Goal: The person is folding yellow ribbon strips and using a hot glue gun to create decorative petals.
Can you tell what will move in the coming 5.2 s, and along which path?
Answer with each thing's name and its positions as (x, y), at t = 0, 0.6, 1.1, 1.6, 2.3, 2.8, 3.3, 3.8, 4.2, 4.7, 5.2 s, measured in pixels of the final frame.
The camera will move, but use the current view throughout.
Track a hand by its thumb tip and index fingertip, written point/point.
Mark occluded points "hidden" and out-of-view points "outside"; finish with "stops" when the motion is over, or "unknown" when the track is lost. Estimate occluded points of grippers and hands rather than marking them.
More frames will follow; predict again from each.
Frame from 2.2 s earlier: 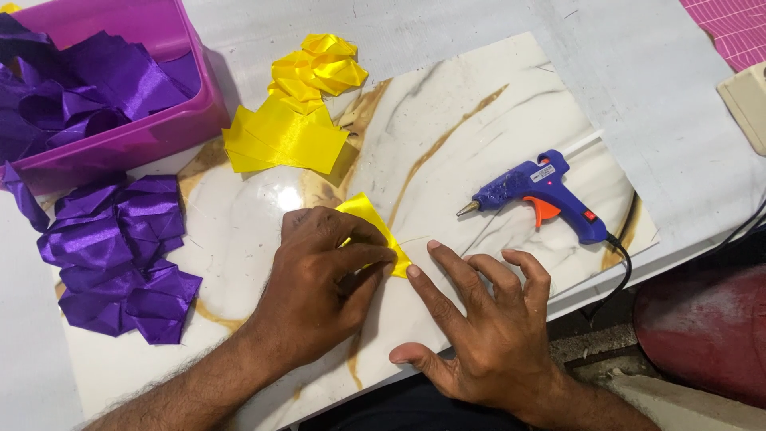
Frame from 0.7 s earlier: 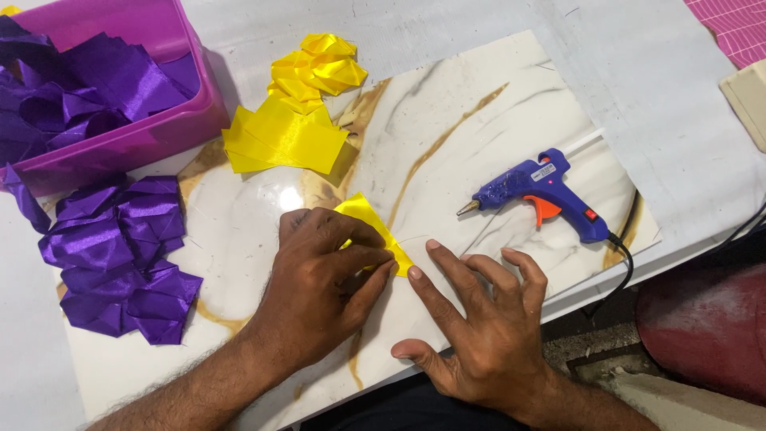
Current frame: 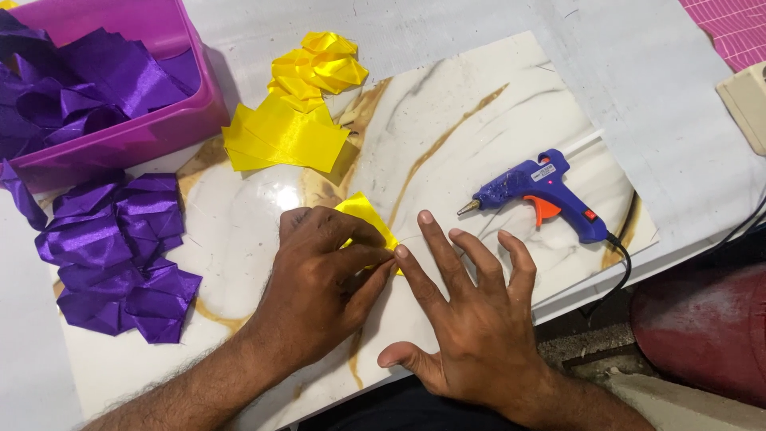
left hand: (396, 262)/(393, 260) (389, 264)/(389, 263) (367, 271)/(385, 262) (377, 281)/(389, 268) (380, 316)/(394, 271) (385, 331)/(393, 272) (381, 320)/(391, 274) (381, 320)/(391, 274) (376, 313)/(395, 275) stops
right hand: (376, 364)/(397, 248) (374, 357)/(397, 243) (375, 353)/(398, 244) (375, 351)/(398, 242) (369, 362)/(395, 244) (364, 375)/(394, 241) (380, 362)/(396, 246) (387, 361)/(395, 245) (395, 366)/(405, 261) (393, 370)/(407, 266) (400, 370)/(413, 271)

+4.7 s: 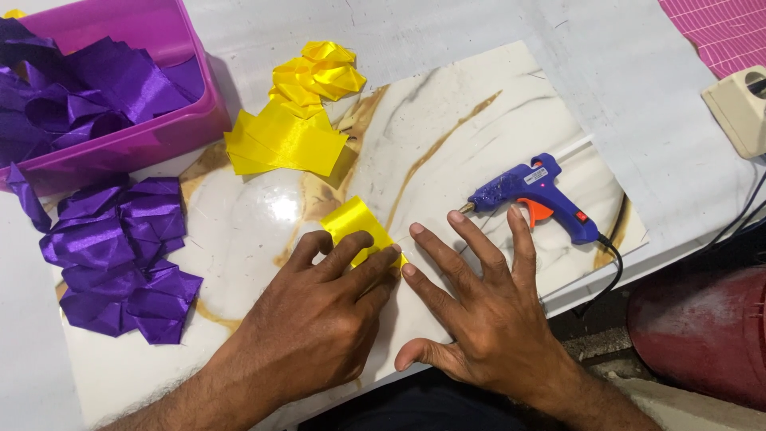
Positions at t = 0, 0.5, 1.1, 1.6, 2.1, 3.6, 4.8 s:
yellow satin ribbon strip: (369, 237) (368, 237) (369, 237) (373, 241) (373, 241) (380, 255) (381, 254)
left hand: (375, 313)/(393, 272) (373, 313)/(391, 274) (373, 312)/(393, 270) (372, 282)/(365, 264) (374, 268)/(370, 255) (357, 253)/(361, 227) (364, 247)/(353, 238)
right hand: (390, 368)/(403, 266) (396, 368)/(409, 270) (392, 367)/(410, 276) (389, 364)/(405, 273) (381, 373)/(409, 290) (363, 392)/(385, 284) (366, 381)/(383, 275)

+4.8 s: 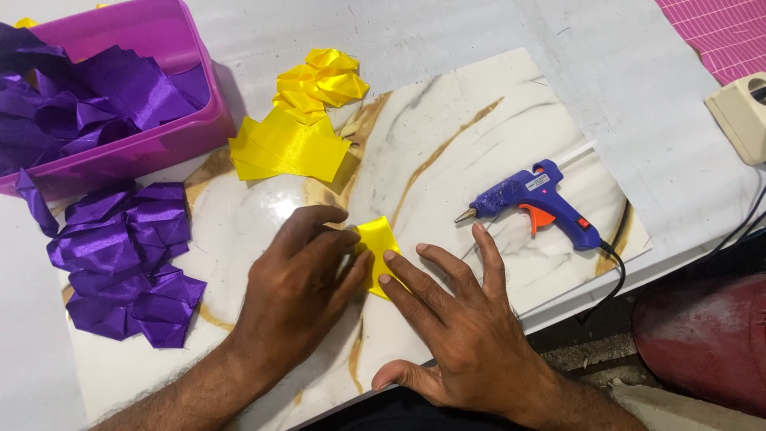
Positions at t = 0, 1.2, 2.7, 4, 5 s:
left hand: (366, 253)/(355, 243) (383, 264)/(381, 255) (378, 269)/(383, 260) (387, 275)/(391, 259) (383, 281)/(387, 263)

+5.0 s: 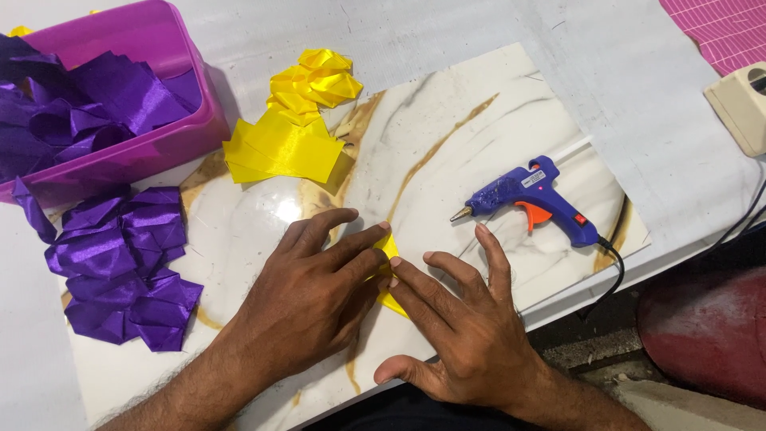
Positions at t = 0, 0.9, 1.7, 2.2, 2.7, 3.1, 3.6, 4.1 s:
left hand: (378, 281)/(382, 263) (368, 280)/(373, 260) (356, 289)/(369, 269) (349, 296)/(363, 271) (354, 300)/(355, 273) (354, 309)/(357, 281) (353, 299)/(368, 267) (363, 293)/(379, 259)
right hand: (370, 379)/(390, 281) (371, 379)/(393, 284) (359, 383)/(385, 273) (351, 375)/(377, 267) (348, 373)/(373, 274) (349, 375)/(370, 266) (349, 381)/(380, 275) (349, 380)/(381, 275)

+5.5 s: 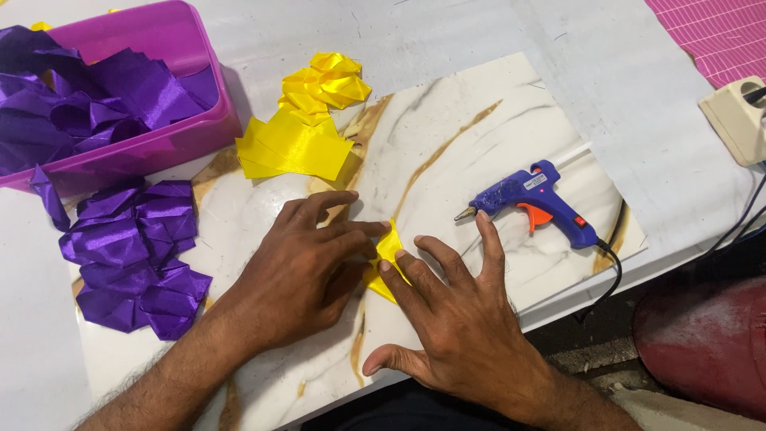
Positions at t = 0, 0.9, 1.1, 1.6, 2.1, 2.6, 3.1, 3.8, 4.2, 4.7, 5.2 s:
blue hot glue gun: (531, 196) (531, 196) (531, 196) (531, 196) (531, 196) (531, 196) (531, 196) (535, 195) (535, 197) (531, 201) (483, 219)
left hand: (366, 269)/(377, 251) (355, 276)/(383, 243) (354, 274)/(371, 257) (354, 276)/(375, 257) (344, 283)/(383, 265) (346, 284)/(402, 259) (350, 280)/(383, 259) (347, 274)/(383, 259) (346, 288)/(401, 264) (349, 272)/(381, 259) (346, 269)/(382, 236)
right hand: (356, 369)/(386, 266) (356, 369)/(388, 267) (355, 370)/(389, 266) (363, 370)/(385, 272) (379, 347)/(406, 272) (379, 342)/(393, 246) (398, 320)/(422, 223) (520, 226)/(561, 190) (517, 222)/(559, 189) (531, 222)/(559, 199) (487, 231)/(517, 205)

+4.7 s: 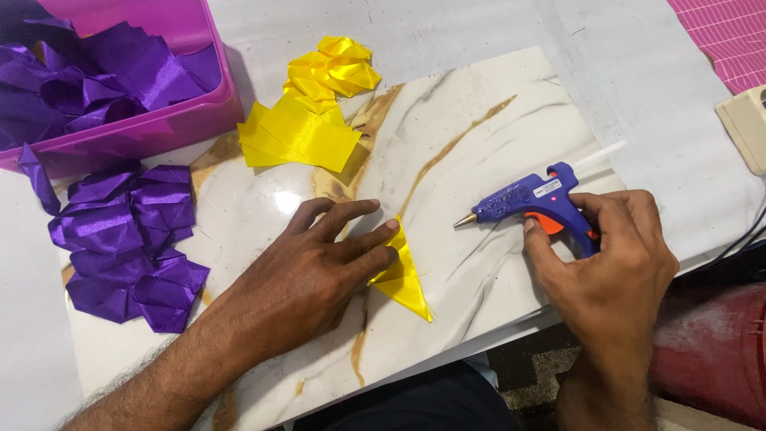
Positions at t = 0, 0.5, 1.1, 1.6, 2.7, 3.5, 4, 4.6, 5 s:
blue hot glue gun: (542, 202) (494, 220) (491, 223) (488, 224) (490, 222) (493, 222) (485, 218) stops
left hand: (352, 269)/(385, 257) (349, 266)/(387, 233) stops
right hand: (541, 224)/(572, 201) (496, 232)/(531, 207) (501, 231)/(530, 216) (500, 231)/(526, 216) (502, 230)/(529, 215) (511, 230)/(532, 216) (499, 227)/(526, 211) (502, 232)/(525, 214) (493, 231)/(519, 216)

